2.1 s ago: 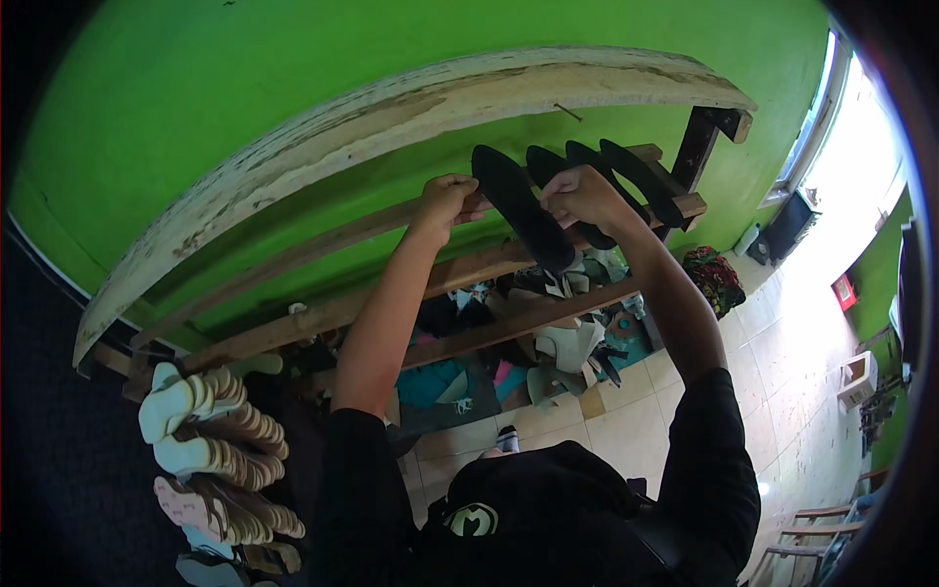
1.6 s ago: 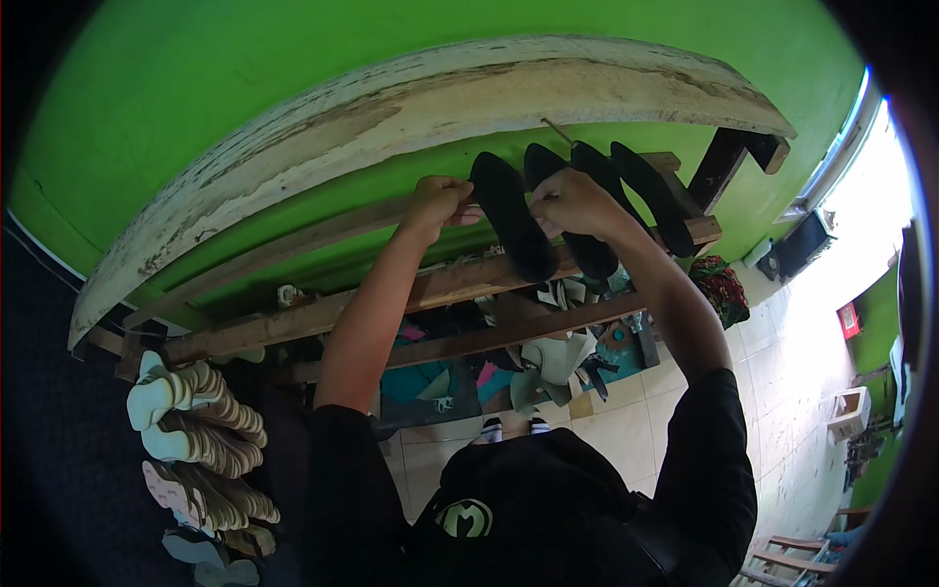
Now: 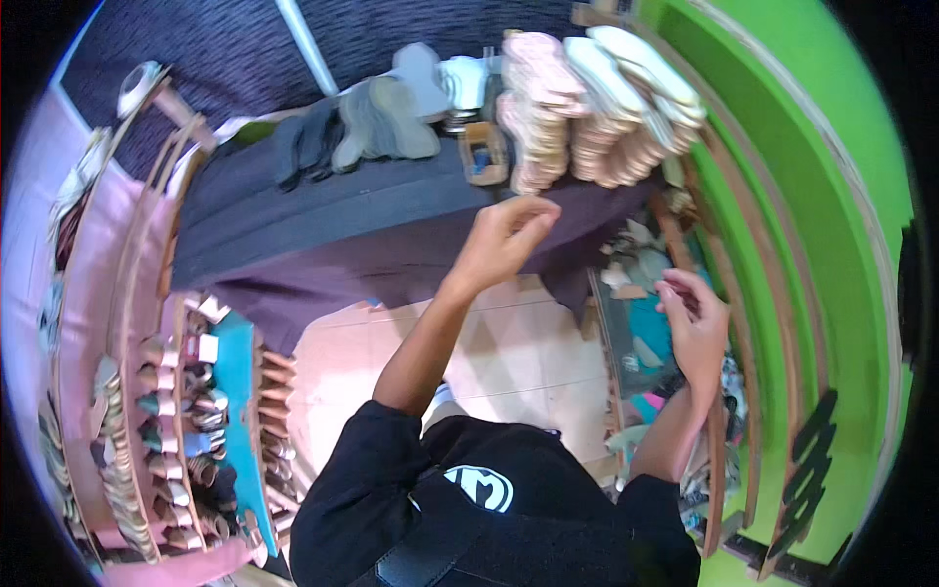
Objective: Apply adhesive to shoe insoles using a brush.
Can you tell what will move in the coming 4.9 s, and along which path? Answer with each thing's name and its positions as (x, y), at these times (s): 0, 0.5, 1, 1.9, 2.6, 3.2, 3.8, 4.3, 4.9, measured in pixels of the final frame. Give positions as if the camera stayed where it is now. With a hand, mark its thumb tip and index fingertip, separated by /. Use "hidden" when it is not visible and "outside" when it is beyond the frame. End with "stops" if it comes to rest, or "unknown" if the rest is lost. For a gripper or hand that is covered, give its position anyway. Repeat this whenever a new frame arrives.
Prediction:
black insole: (291, 151) (291, 151) (291, 151) (287, 150) (299, 129) (353, 117) (397, 127) (389, 128) (409, 131)
left hand: (548, 220)/(554, 214) (261, 257)/(268, 251) (267, 187)/(273, 183) (282, 169)/(278, 161) (284, 128)/(304, 121) (324, 112)/(367, 103) (368, 115)/(417, 115) (365, 114)/(406, 113) (387, 113)/(428, 116)
right hand: (667, 290)/(666, 274) (378, 206)/(378, 203) (302, 161)/(303, 156) (292, 167)/(302, 149) (300, 144)/(313, 121) (450, 160)/(460, 140) (488, 174)/(482, 154) (486, 154)/(490, 145) (496, 160)/(497, 148)

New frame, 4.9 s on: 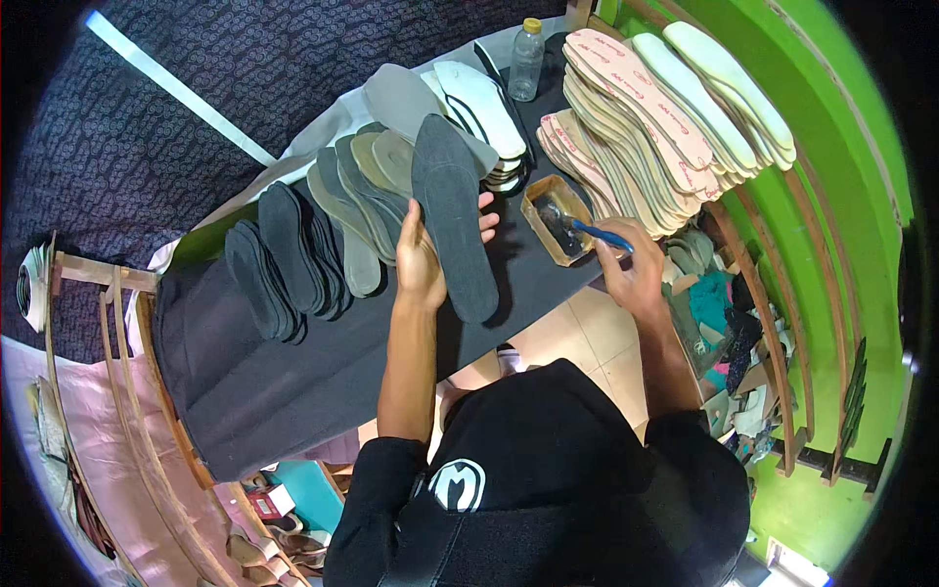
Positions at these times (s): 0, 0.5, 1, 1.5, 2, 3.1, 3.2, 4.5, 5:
black insole: (453, 217) (458, 215) (463, 217) (465, 215) (477, 197) (488, 193) (489, 193) (457, 178) (454, 154)
blue-handled brush: (593, 232) (589, 225) (588, 224) (609, 237) (610, 211) (551, 150) (549, 141) (505, 219) (530, 130)
left hand: (409, 198)/(468, 183) (414, 198)/(470, 185) (418, 200)/(477, 188) (425, 198)/(478, 182) (439, 176)/(490, 163) (441, 177)/(501, 161) (440, 177)/(500, 159) (408, 163)/(473, 141) (399, 144)/(476, 123)
right hand: (597, 239)/(598, 226) (598, 232)/(602, 221) (592, 231)/(595, 221) (610, 246)/(617, 235) (618, 219)/(623, 208) (562, 162)/(558, 148) (561, 147)/(559, 132) (532, 253)/(508, 235) (540, 143)/(534, 116)

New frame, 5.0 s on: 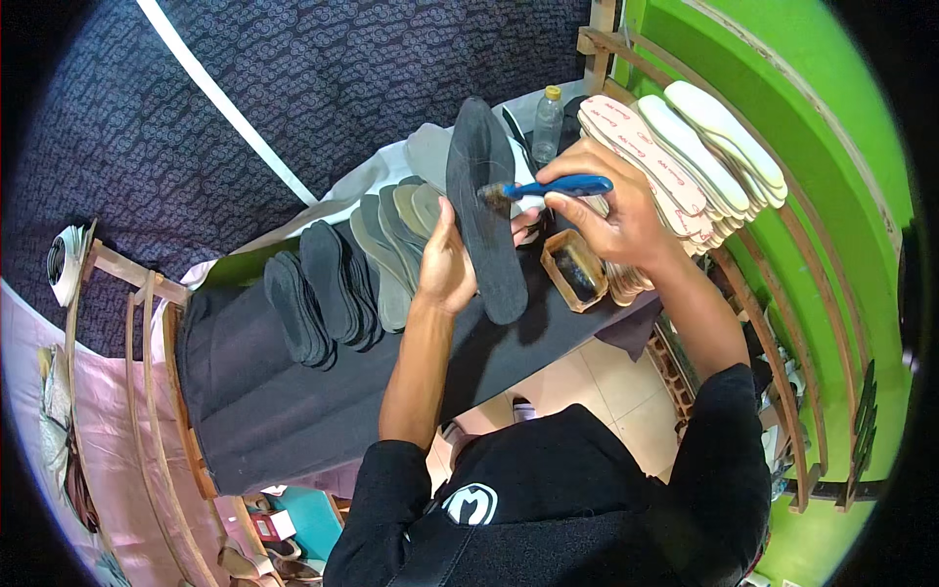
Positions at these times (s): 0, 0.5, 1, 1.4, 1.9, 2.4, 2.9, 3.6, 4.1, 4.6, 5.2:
black insole: (484, 208) (466, 207) (489, 216) (480, 222) (504, 228) (502, 235) (500, 237) (483, 214) (499, 229) stops
blue-handled brush: (546, 188) (530, 292) (560, 125) (531, 266) (582, 145) (540, 237) (527, 255) (518, 287) (591, 133) (589, 187) (551, 289)
left hand: (438, 196)/(503, 183) (417, 192)/(474, 169) (443, 199)/(507, 184) (436, 204)/(493, 185) (458, 212)/(516, 198) (453, 221)/(506, 210) (452, 223)/(502, 209) (434, 197)/(490, 180) (446, 211)/(511, 195) stops
right hand: (554, 198)/(548, 176) (550, 309)/(531, 295) (561, 142)/(559, 119) (558, 289)/(536, 272) (581, 159)/(583, 139) (547, 254)/(543, 232) (553, 278)/(529, 261) (547, 313)/(521, 299) (594, 151)/(589, 132) (588, 202)/(583, 187) (566, 304)/(550, 290)

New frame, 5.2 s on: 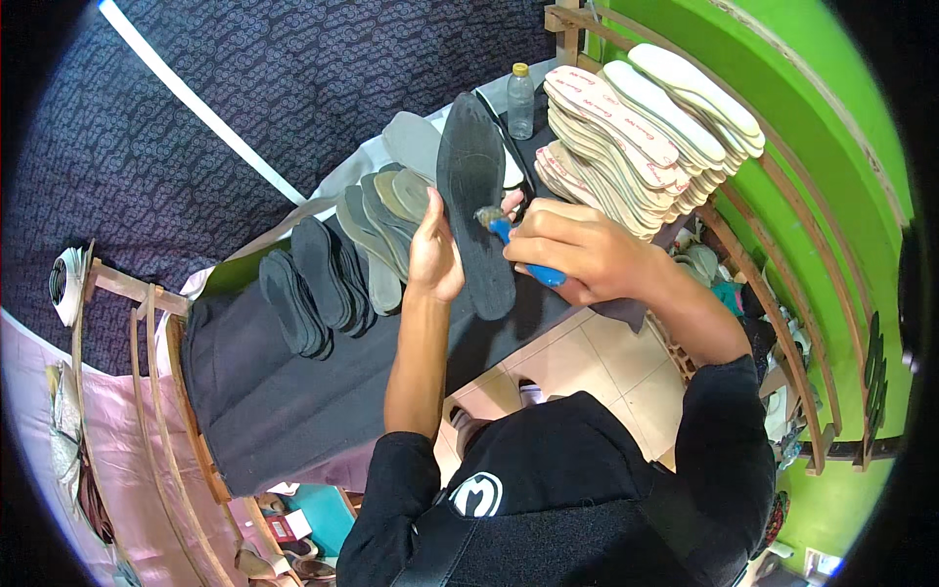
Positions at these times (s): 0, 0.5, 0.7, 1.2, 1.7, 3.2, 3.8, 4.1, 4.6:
black insole: (474, 204) (469, 202) (468, 202) (466, 195) (472, 190) (464, 184) (462, 185) (459, 189) (453, 188)
blue-handled brush: (521, 247) (523, 258) (532, 280) (518, 301) (511, 191) (522, 241) (538, 223) (524, 233) (537, 233)
left hand: (421, 189)/(479, 168) (424, 182)/(476, 162) (422, 182)/(475, 163) (416, 173)/(475, 154) (419, 169)/(473, 149) (412, 166)/(461, 148) (408, 171)/(462, 148) (405, 169)/(457, 148) (401, 170)/(445, 143)
right hand: (540, 261)/(519, 246) (551, 283)/(525, 268) (549, 301)/(530, 286) (547, 326)/(527, 313) (520, 213)/(506, 192) (540, 268)/(524, 246) (547, 237)/(538, 219) (543, 257)/(525, 237) (548, 255)/(543, 233)

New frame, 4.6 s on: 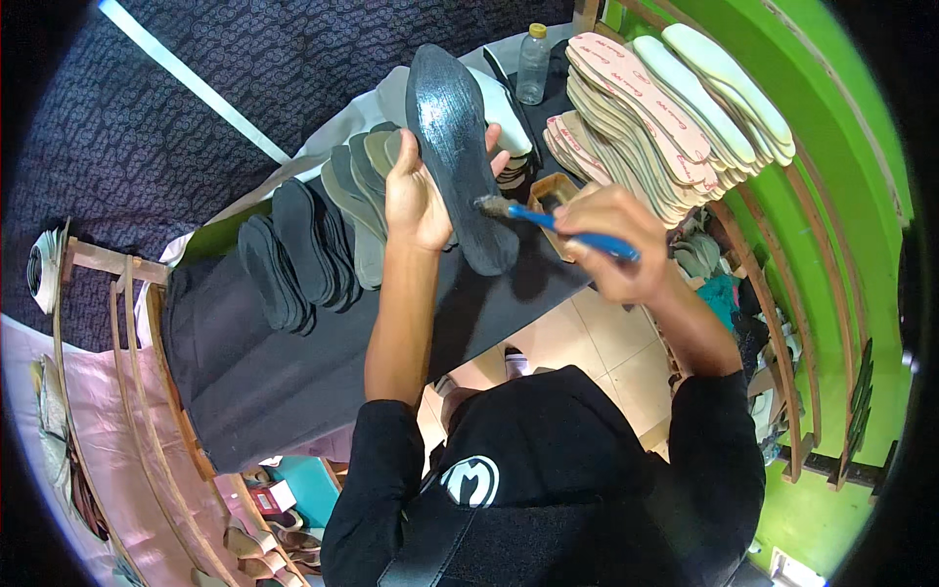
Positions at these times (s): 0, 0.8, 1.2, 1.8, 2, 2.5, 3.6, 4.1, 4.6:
black insole: (458, 157) (438, 153) (448, 154) (469, 163) (467, 168) (470, 171) (425, 192) (408, 192) (411, 166)
blue-handled brush: (558, 225) (548, 273) (497, 262) (523, 131) (497, 169) (525, 191) (518, 301) (517, 312) (532, 275)
left hand: (399, 133)/(453, 105) (378, 134)/(431, 106) (393, 134)/(449, 108) (412, 142)/(480, 124) (403, 148)/(457, 126) (413, 145)/(471, 124) (365, 180)/(428, 151) (349, 174)/(407, 143) (342, 141)/(397, 103)
right hand: (566, 250)/(565, 227) (552, 287)/(547, 272) (525, 292)/(502, 279) (533, 156)/(520, 133) (530, 199)/(496, 177) (538, 228)/(528, 207) (537, 327)/(521, 315) (536, 333)/(520, 327) (544, 302)/(546, 291)

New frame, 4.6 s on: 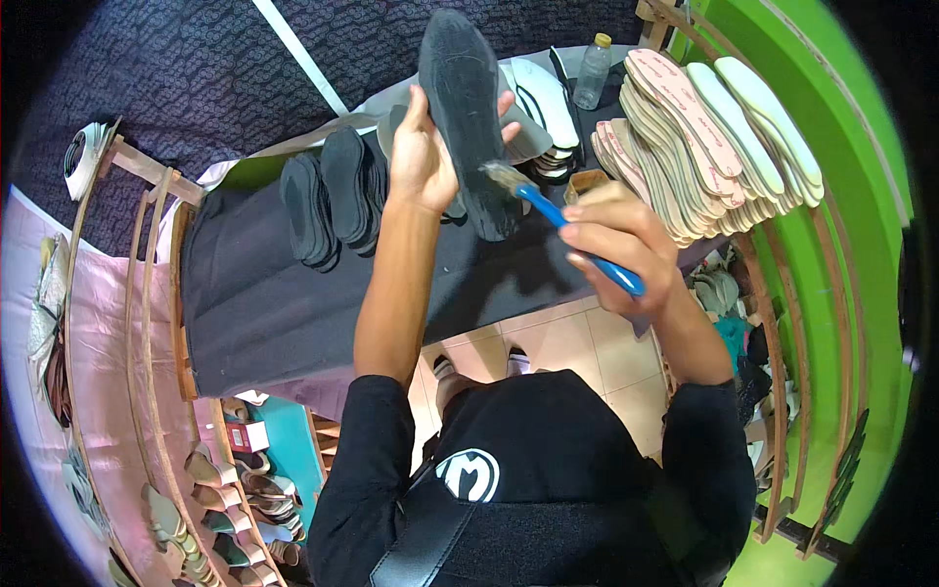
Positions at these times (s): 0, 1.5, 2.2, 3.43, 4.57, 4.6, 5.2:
black insole: (468, 125) (477, 114) (459, 112) (451, 159) (493, 167) (497, 170) (528, 211)
blue-handled brush: (562, 223) (579, 188) (521, 283) (465, 105) (635, 228) (633, 228) (620, 237)
left hand: (412, 88)/(468, 68) (413, 79)/(478, 58) (393, 80)/(458, 60) (408, 128)/(477, 126) (461, 127)/(514, 133) (464, 131)/(516, 138) (494, 169)/(538, 170)
right hand: (567, 256)/(572, 235) (588, 216)/(589, 194) (539, 306)/(526, 291) (473, 133)/(456, 105) (641, 239)/(646, 230) (638, 239)/(644, 230) (621, 248)/(641, 253)

